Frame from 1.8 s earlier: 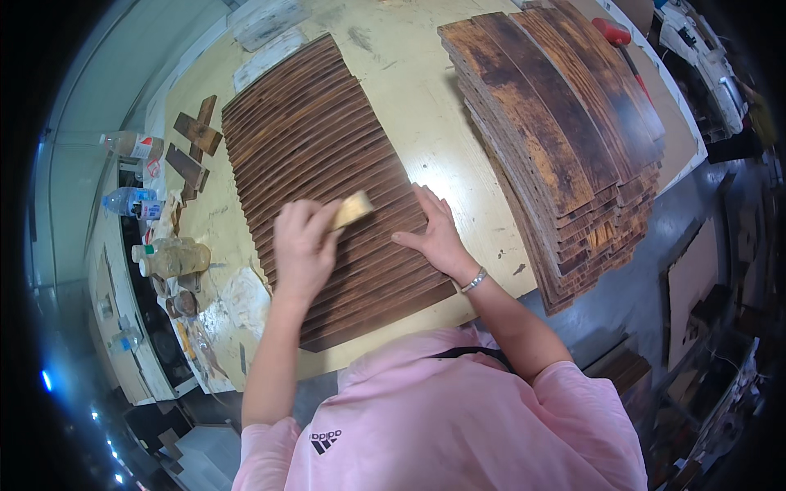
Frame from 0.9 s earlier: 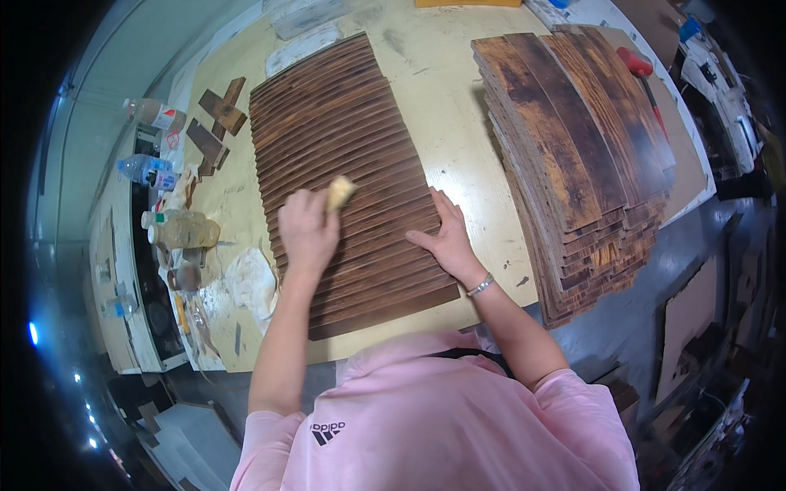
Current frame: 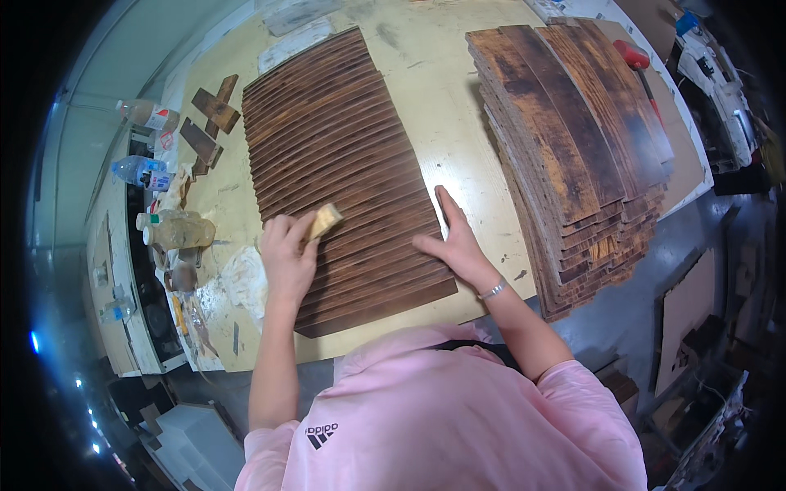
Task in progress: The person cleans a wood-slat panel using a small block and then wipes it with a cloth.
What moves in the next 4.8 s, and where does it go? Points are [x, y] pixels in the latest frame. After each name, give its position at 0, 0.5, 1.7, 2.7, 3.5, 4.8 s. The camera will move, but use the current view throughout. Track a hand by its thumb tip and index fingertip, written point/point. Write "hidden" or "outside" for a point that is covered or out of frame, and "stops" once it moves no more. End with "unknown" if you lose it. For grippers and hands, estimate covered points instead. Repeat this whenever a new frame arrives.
small yellow sanding block: [323, 221] [366, 254] [217, 305] [224, 320] stops
left hand: [314, 240]/[312, 217] [355, 265]/[363, 245] [233, 310]/[225, 302] [313, 304]/[314, 290] [311, 303]/[315, 306] [308, 294]/[296, 275]
right hand: [411, 248]/[440, 188] [421, 293]/[442, 215] [434, 297]/[451, 220] [437, 292]/[451, 245] [442, 288]/[446, 254] [451, 221]/[455, 193]

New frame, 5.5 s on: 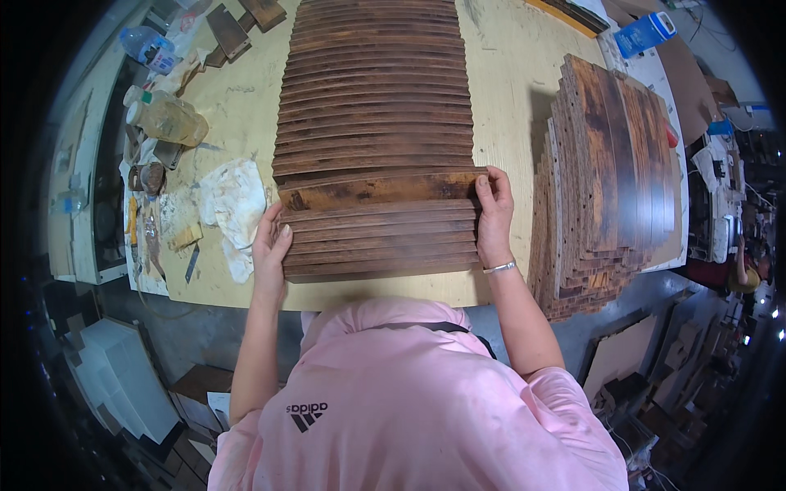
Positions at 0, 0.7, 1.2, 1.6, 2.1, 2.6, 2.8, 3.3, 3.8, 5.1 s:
small yellow sanding block: [185, 237] [185, 237] [185, 237] [185, 237] [185, 237] [196, 227] [185, 221] [362, 211] [387, 215] [263, 222]
left hand: [290, 227]/[283, 202] [287, 240]/[280, 213] [285, 204]/[276, 190] [287, 208]/[275, 195] [259, 242]/[255, 230] [193, 237]/[186, 220] [195, 233]/[184, 214] [346, 219]/[361, 197] [364, 218]/[383, 208] [256, 227]/[261, 216]
right hand: [477, 176]/[479, 170] [474, 199]/[480, 174] [449, 225]/[484, 178] [432, 237]/[469, 179] [420, 258]/[448, 193] [427, 256]/[456, 194] [424, 254]/[453, 192] [413, 258]/[447, 192] unknown

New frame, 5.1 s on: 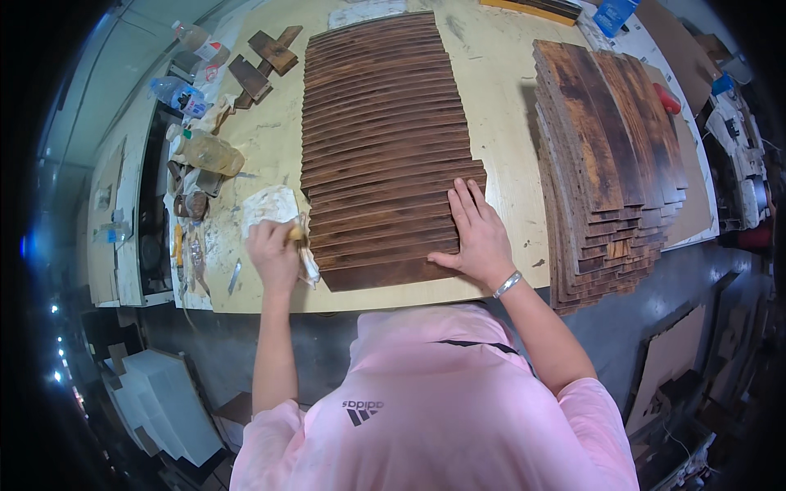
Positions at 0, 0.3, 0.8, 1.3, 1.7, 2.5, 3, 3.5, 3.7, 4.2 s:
small yellow sanding block: [296, 231] [289, 231] [304, 241] [415, 262] [316, 271] [362, 260] [459, 241] [330, 250] [323, 291] [372, 254]
left hand: [290, 236]/[294, 226] [289, 237]/[293, 225] [301, 247]/[304, 233] [402, 270]/[408, 257] [315, 282]/[312, 268] [353, 266]/[357, 252] [450, 245]/[461, 232] [334, 258]/[326, 241] [320, 287]/[316, 272] [371, 268]/[364, 246]
right hand: [434, 256]/[454, 189] [435, 254]/[455, 189] [437, 254]/[456, 188] [443, 270]/[460, 198] [443, 272]/[459, 199] [456, 267]/[489, 206] [452, 262]/[486, 210] [452, 261]/[483, 226] [452, 263]/[485, 246] [458, 259]/[482, 228]

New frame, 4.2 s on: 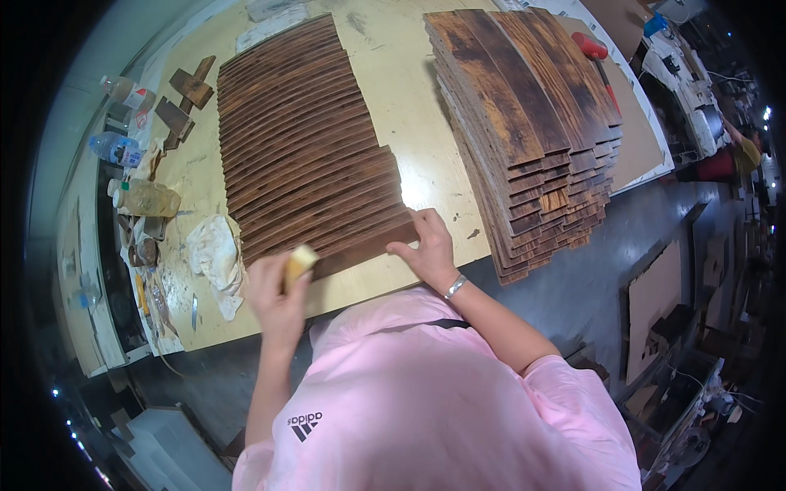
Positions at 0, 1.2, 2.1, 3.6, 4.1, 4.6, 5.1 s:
small yellow sanding block: [298, 263] [350, 247] [210, 271] [259, 130] [278, 90] [196, 174] [229, 126]
left hand: [304, 277]/[291, 256] [340, 257]/[347, 236] [208, 263]/[213, 245] [281, 157]/[270, 137] [284, 120]/[281, 105] [198, 192]/[195, 175] [231, 155]/[232, 138]
right hand: [392, 248]/[409, 212] [392, 245]/[406, 209] [406, 197]/[418, 165] [389, 252]/[402, 179] [384, 255]/[395, 178] [388, 256]/[397, 183] [391, 257]/[400, 180]

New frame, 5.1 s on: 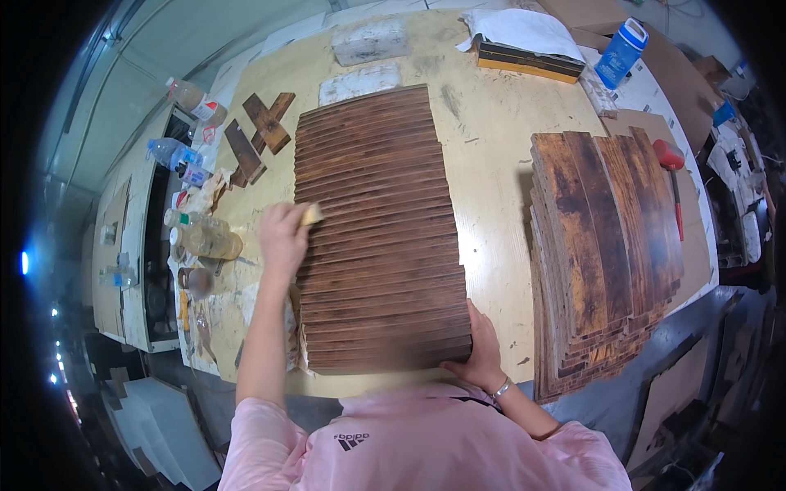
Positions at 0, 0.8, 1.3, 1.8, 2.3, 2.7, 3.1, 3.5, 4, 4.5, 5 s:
small yellow sanding block: [311, 215] [454, 200] [248, 272] [212, 332] stops
stained white cloth: [262, 317] [262, 317] [262, 317] [270, 322] [346, 290] [412, 269] [248, 274] [407, 207] [417, 200] [333, 204] [279, 237]
left hand: [306, 227]/[309, 211] [440, 200]/[450, 188] [264, 275]/[252, 263] [279, 319]/[262, 295] [382, 291]/[384, 270] [402, 275]/[406, 259] [235, 274]/[235, 255] [429, 232]/[436, 199] [414, 232]/[433, 211] [336, 234]/[337, 209] [267, 233]/[273, 221]
right hand: [444, 362]/[471, 301] [444, 361]/[472, 300] [454, 359]/[478, 303] [458, 359]/[483, 301] [444, 358]/[470, 296] [437, 356]/[466, 295] [450, 315]/[481, 266] [428, 232]/[440, 195] [425, 240]/[440, 200] [426, 235]/[449, 195] [430, 234]/[451, 196]

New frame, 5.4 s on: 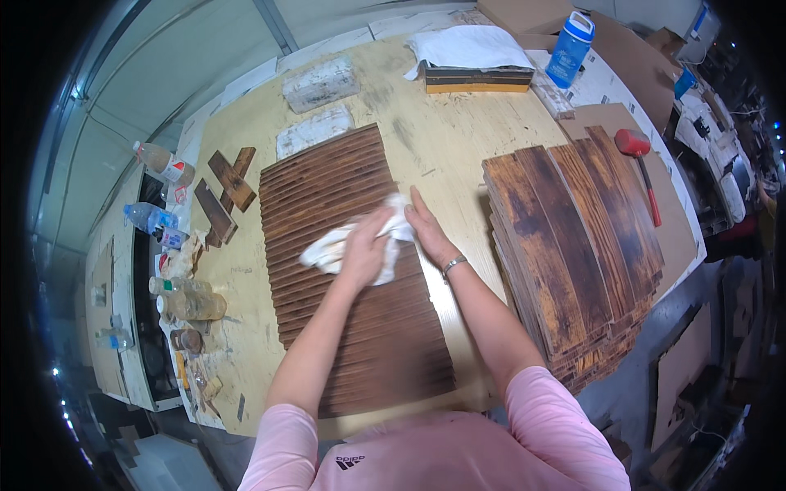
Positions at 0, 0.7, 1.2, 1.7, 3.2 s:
stained white cloth: [362, 243] [371, 208] [351, 214] [363, 210] [298, 229]
left hand: [381, 233]/[381, 207] [375, 208]/[387, 192] [360, 218]/[380, 205] [374, 213]/[387, 202] [294, 233]/[299, 220]
right hand: [405, 206]/[410, 190] [390, 213]/[396, 192] [391, 211]/[399, 189] [401, 203]/[398, 188] [380, 207]/[389, 188]

